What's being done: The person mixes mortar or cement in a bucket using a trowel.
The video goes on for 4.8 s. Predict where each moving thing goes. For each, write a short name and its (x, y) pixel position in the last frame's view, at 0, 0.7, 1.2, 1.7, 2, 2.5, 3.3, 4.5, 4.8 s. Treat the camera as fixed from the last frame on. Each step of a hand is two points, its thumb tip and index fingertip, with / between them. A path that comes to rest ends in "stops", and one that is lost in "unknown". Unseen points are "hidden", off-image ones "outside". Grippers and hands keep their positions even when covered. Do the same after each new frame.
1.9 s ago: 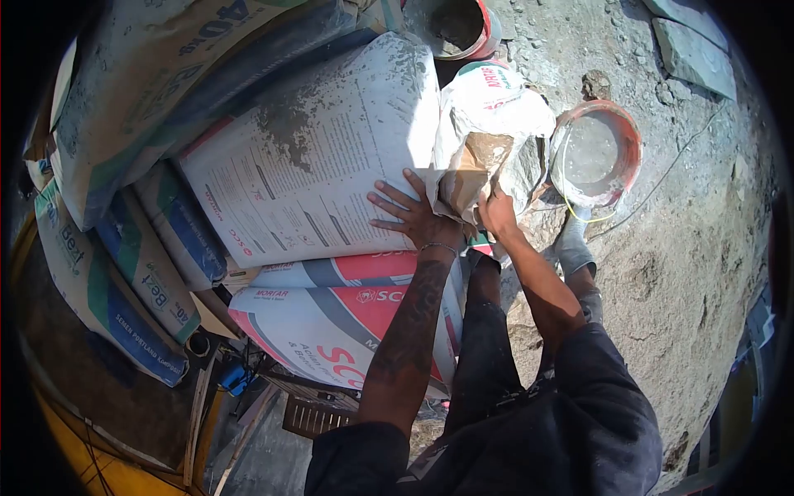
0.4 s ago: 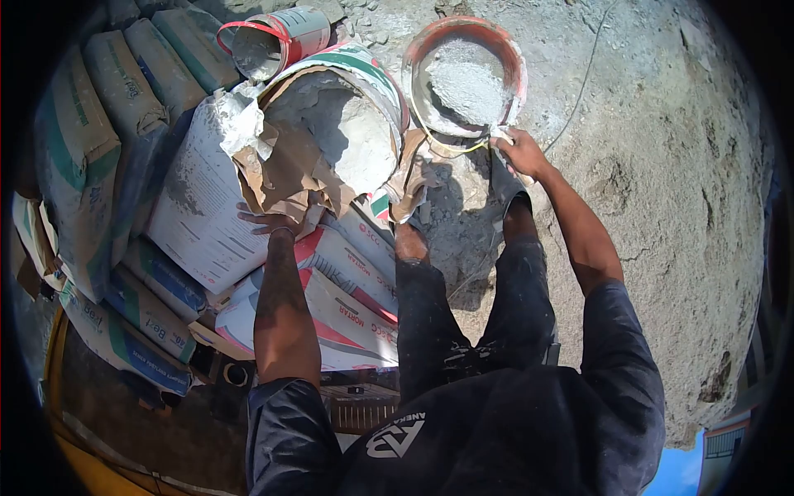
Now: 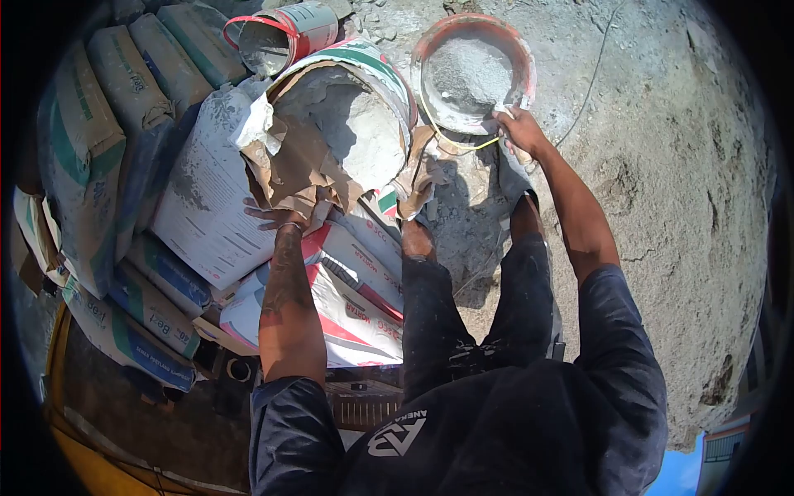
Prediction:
metal trowel: (484, 92) (458, 110) (375, 156) (357, 157) (347, 158) (338, 149) (481, 102) (382, 156) (369, 157)
left hand: (313, 203)/(270, 193) (312, 190)/(263, 185) (313, 187)/(257, 181) (321, 186)/(264, 180) (323, 186)/(260, 183) (315, 193)/(263, 185) (309, 209)/(267, 191) (321, 196)/(261, 183) (322, 192)/(263, 185)
right hand: (493, 118)/(496, 123) (466, 140)/(458, 146) (383, 168)/(400, 163) (353, 161)/(374, 157) (351, 170)/(361, 167) (366, 182)/(373, 171) (482, 126)/(474, 130) (397, 206)/(414, 201) (364, 154)/(382, 153)

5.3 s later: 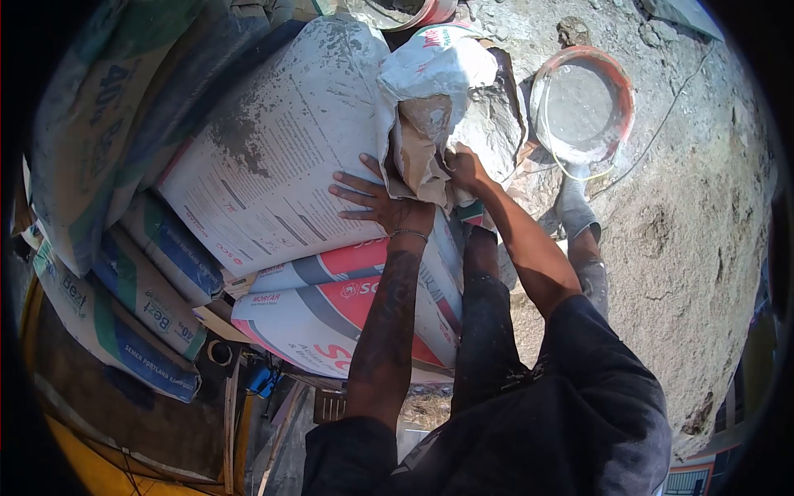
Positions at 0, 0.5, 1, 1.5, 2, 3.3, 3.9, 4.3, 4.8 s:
metal trowel: (474, 158) (451, 154) (525, 153) (590, 137) (597, 141) hidden (444, 134) (452, 138) (586, 145)
left hand: (430, 177)/(358, 159) (414, 194)/(351, 159) unknown
right hand: (444, 155)/(454, 158) (466, 177)/(462, 169) (556, 207)/(547, 194) (592, 170)/(575, 175) (599, 170)/(596, 177) (464, 143)/(473, 136) (449, 162)/(457, 156) (478, 192)/(482, 165) (603, 199)/(599, 187)

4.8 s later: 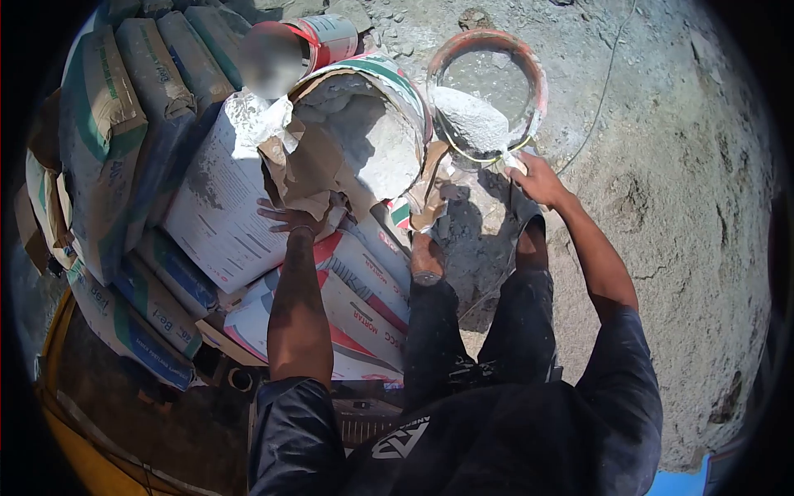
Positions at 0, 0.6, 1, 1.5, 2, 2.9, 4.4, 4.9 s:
metal trowel: (475, 124) (504, 104) (506, 93) (443, 134) (407, 144) (355, 163) (494, 110) (510, 118)
left hand: (327, 206)/(278, 193) (322, 208)/(296, 195) (330, 212)/(319, 198) (332, 200)/(279, 184) (336, 194)/(275, 184) (331, 194)/(277, 187) (326, 214)/(283, 193) (440, 202)/(392, 209)
right hand: (506, 172)/(508, 161) (527, 138)/(529, 138) (508, 121)/(506, 131) (454, 186)/(452, 189) (391, 165)/(402, 152) (356, 192)/(363, 189) (495, 156)/(508, 150) (532, 178)/(539, 160)

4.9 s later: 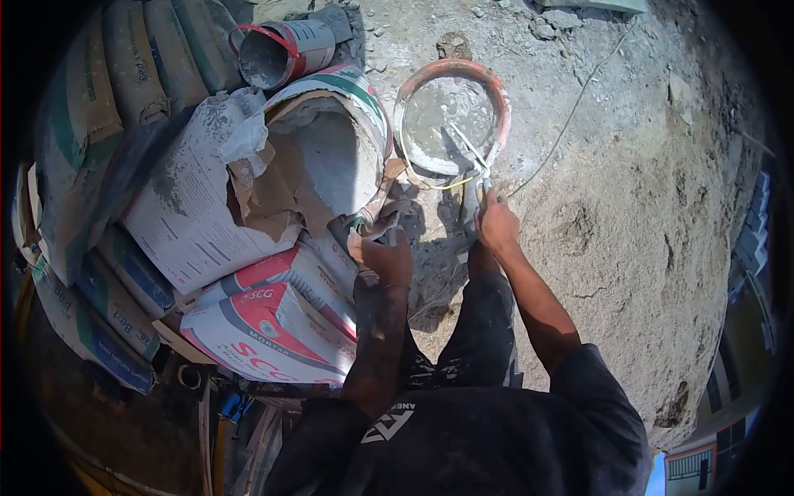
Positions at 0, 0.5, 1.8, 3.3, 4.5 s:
metal trowel: (470, 151) (498, 150) (502, 165) hidden (376, 177)
orange-red mortar bucket with yellow handle: (452, 118) (452, 124) (466, 117) (468, 107) (468, 107)
left hand: (395, 225)/(350, 228) (440, 175)/(449, 187) (509, 170)/(494, 167) (213, 190)/(194, 193) (215, 189)/(191, 193)
right hand: (483, 209)/(492, 193) (509, 216)/(522, 194) (510, 220)/(521, 200) (351, 202)/(366, 194) (413, 225)/(412, 218)

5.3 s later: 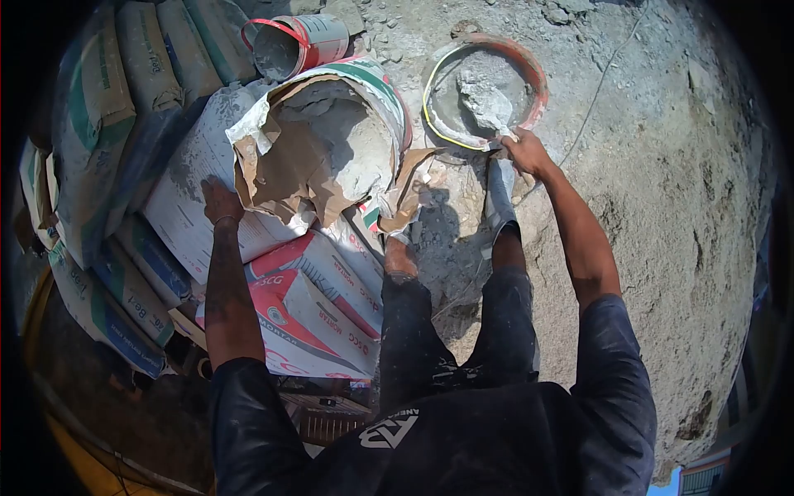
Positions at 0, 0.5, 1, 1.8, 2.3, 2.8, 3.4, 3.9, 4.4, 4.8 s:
metal trowel: (489, 108) (515, 100) (368, 152) (329, 155) (455, 134) (498, 109) (407, 164) (364, 175) hidden hidden
left hand: (227, 189)/(211, 176) (238, 189)/(210, 175) (260, 179)/(208, 175) (258, 181)/(208, 172) (284, 228)/(249, 225) (391, 319)/(374, 308) (393, 316)/(366, 292) (417, 269)/(391, 239) (450, 121)/(434, 119) (468, 160)/(441, 160)
right hand: (499, 139)/(509, 138) (523, 142)/(538, 138) (371, 186)/(384, 180) (344, 184)/(355, 179) (495, 180)/(502, 170) (504, 151)/(511, 151) (405, 204)/(403, 208) (421, 209)/(428, 193) (628, 280)/(626, 280) (635, 228)/(631, 229)

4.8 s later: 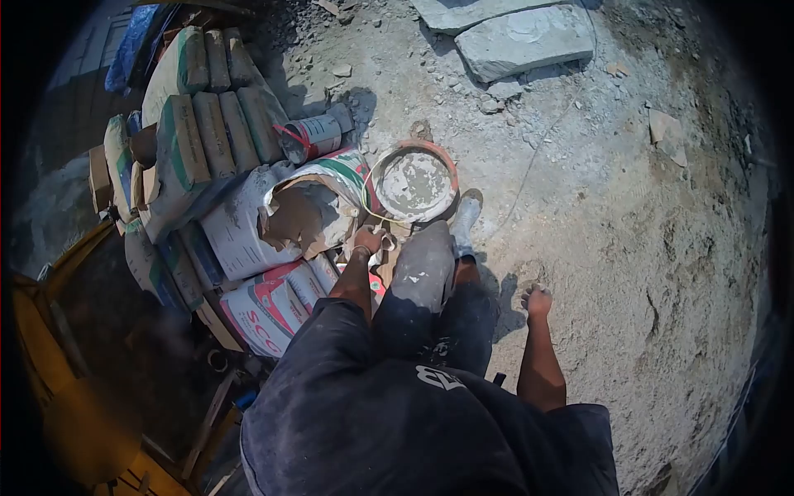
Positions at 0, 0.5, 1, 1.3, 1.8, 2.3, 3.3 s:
orange-red mortar bucket with yellow handle: (414, 182) (414, 182) (414, 182) (414, 182) (415, 177) (429, 167) hidden
left hand: (383, 230)/(372, 228) (438, 274)/(427, 274) (441, 308)/(424, 306) (380, 220)/(362, 225) (395, 195)/(382, 196) (422, 177)/(418, 184) unknown
right hand: (533, 286)/(531, 287) (624, 201)/(626, 201) (578, 308)/(584, 307) (585, 337)/(590, 333) (601, 319)/(607, 318) (607, 310)/(605, 315) (721, 260)/(720, 264)

